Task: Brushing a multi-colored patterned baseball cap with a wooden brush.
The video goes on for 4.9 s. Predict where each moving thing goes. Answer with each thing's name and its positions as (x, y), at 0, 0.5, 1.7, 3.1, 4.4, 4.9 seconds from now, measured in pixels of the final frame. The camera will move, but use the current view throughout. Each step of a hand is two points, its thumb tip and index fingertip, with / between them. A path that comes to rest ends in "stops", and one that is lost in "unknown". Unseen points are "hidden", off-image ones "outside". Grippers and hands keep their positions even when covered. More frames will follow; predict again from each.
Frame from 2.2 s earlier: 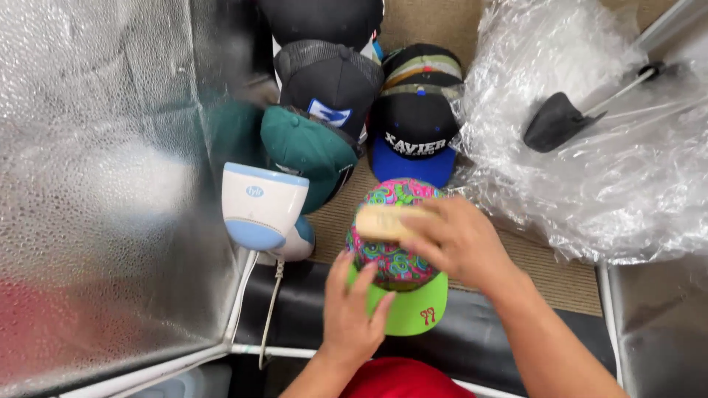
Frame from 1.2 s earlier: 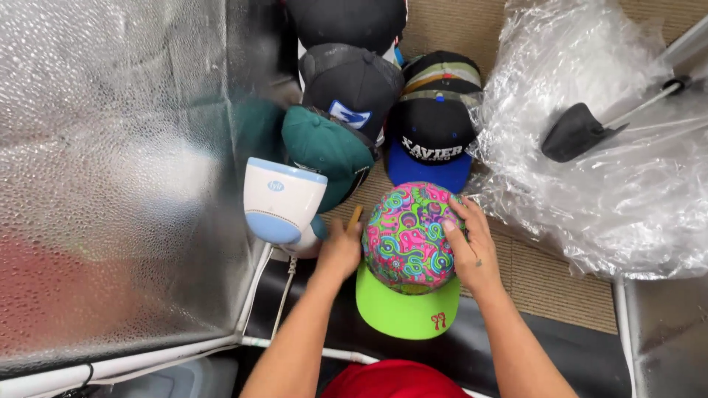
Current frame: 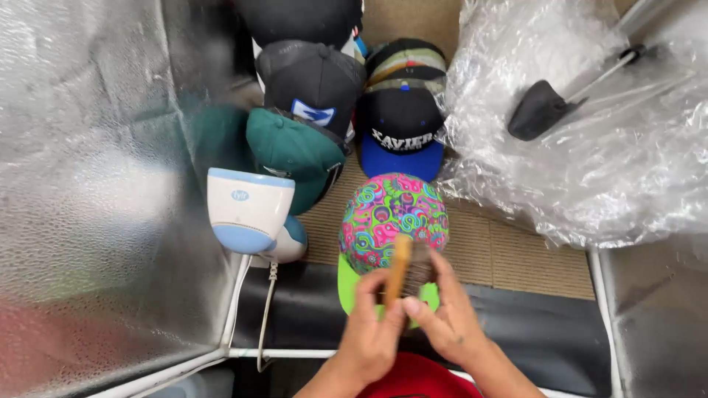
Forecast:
multi-colored patterned cap with lime green brim: (393, 238) (392, 252) (396, 244) (401, 247) (368, 291) (375, 296)
wooden bristle brush: (407, 273) (493, 259) hidden (492, 256) (352, 186) (377, 209)
black dome-shaped hat form: hidden hidden hidden hidden (456, 233) (478, 250)
left hand: (399, 305)/(388, 274) (356, 245)/(330, 238) (373, 204)/(352, 183) (362, 220)/(350, 227) (318, 259)/(324, 256) (324, 255)/(324, 260)
right hand: (410, 304)/(423, 249) (485, 268)/(511, 251) (428, 206)/(427, 204) (483, 270)/(506, 241) (333, 177)/(361, 131) (366, 193)/(395, 171)

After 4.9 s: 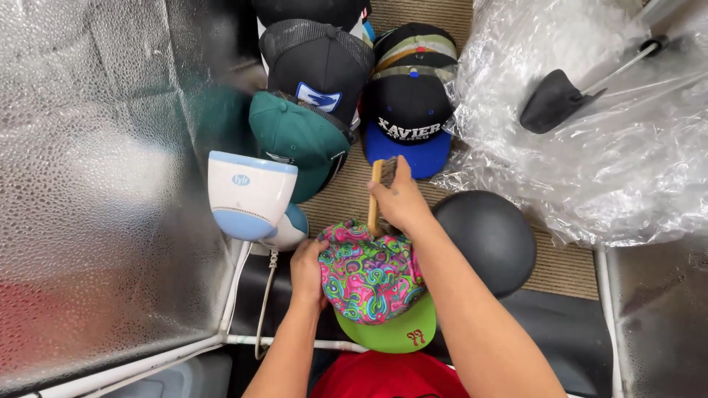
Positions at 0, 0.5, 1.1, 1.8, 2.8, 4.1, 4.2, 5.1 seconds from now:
multi-colored patterned cap with lime green brim: (376, 285) (386, 249) (376, 227) (376, 227) (388, 226) (381, 237) (381, 238) (374, 250)
wooden bristle brush: (382, 197) (435, 200) (519, 300) (627, 330) (458, 255) (424, 258) stops
black dome-shaped hat form: (485, 242) (533, 255) (508, 253) (558, 264) (563, 267) stops
white curved cap insert: hidden hidden hidden hidden hidden (378, 235) (378, 233) (394, 199)
left hand: (326, 242)/(325, 247) (333, 207)/(334, 212) (396, 250)/(385, 220) (488, 274)/(484, 234) (384, 297)/(383, 266) (332, 254)/(336, 247) (333, 257)/(338, 250) (324, 265)/(327, 258)
right hand: (372, 180)/(401, 159) (426, 200)/(449, 158) (508, 314)/(558, 266) (623, 330)/(672, 314) (461, 233)/(453, 221) (401, 236)/(405, 239) (389, 227)/(396, 213) (446, 197)/(460, 204)

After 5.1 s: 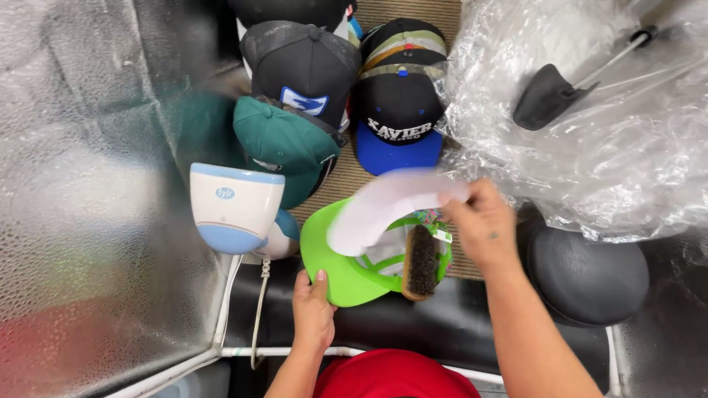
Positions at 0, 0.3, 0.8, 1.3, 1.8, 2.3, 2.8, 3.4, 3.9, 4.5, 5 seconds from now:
multi-colored patterned cap with lime green brim: (371, 254) (376, 248) (371, 244) (381, 241) (409, 238) (402, 252) (403, 245) (401, 252) (406, 253) (407, 245) (405, 254)
wooden bristle brush: (420, 262) (420, 262) (422, 267) (396, 227) (349, 283) (375, 212) (348, 235) (377, 203) (354, 253) (357, 286) (388, 203)
white curved cap insert: (389, 202) (559, 55) (557, 72) stops
left hand: (320, 272)/(323, 264) (323, 276)/(326, 268) (325, 270)/(326, 259) (353, 263)/(335, 241) (365, 272)/(348, 247) (360, 280)/(355, 265) (357, 276)/(353, 264) (358, 283)/(355, 270) (360, 287)/(356, 273) (370, 289)/(366, 273) (361, 286)/(357, 270)
right hand: (443, 199)/(457, 206) (611, 41)/(631, 30) (437, 263)/(401, 257) (400, 252)/(419, 219) (365, 308)/(352, 279) (385, 228)/(389, 199) (367, 260)/(366, 221) (384, 223)/(408, 197) (375, 273)/(370, 240) (380, 305)/(365, 270) (393, 216)/(410, 198)

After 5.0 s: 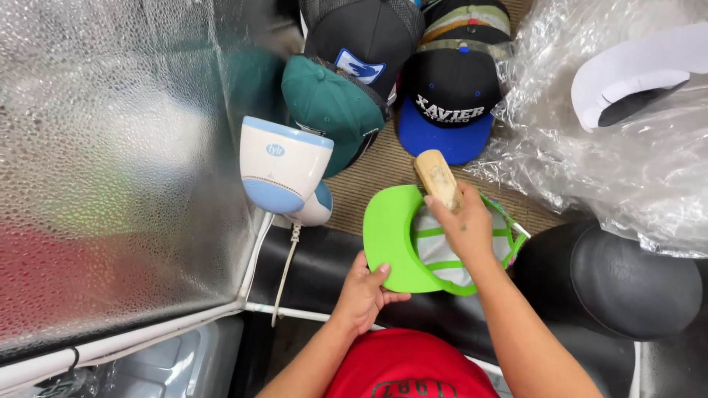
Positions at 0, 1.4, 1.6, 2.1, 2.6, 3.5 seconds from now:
multi-colored patterned cap with lime green brim: (436, 240) (435, 231) (436, 237) (440, 229) (438, 238) (438, 223)
wooden bristle brush: (439, 184) (400, 224) (436, 180) (390, 252) (439, 176) (403, 214)
right hand: (431, 200)/(450, 185) (407, 249)/(412, 215) (430, 198)/(448, 185) (402, 274)/(398, 238) (431, 192)/(455, 185) (414, 237)/(420, 210)

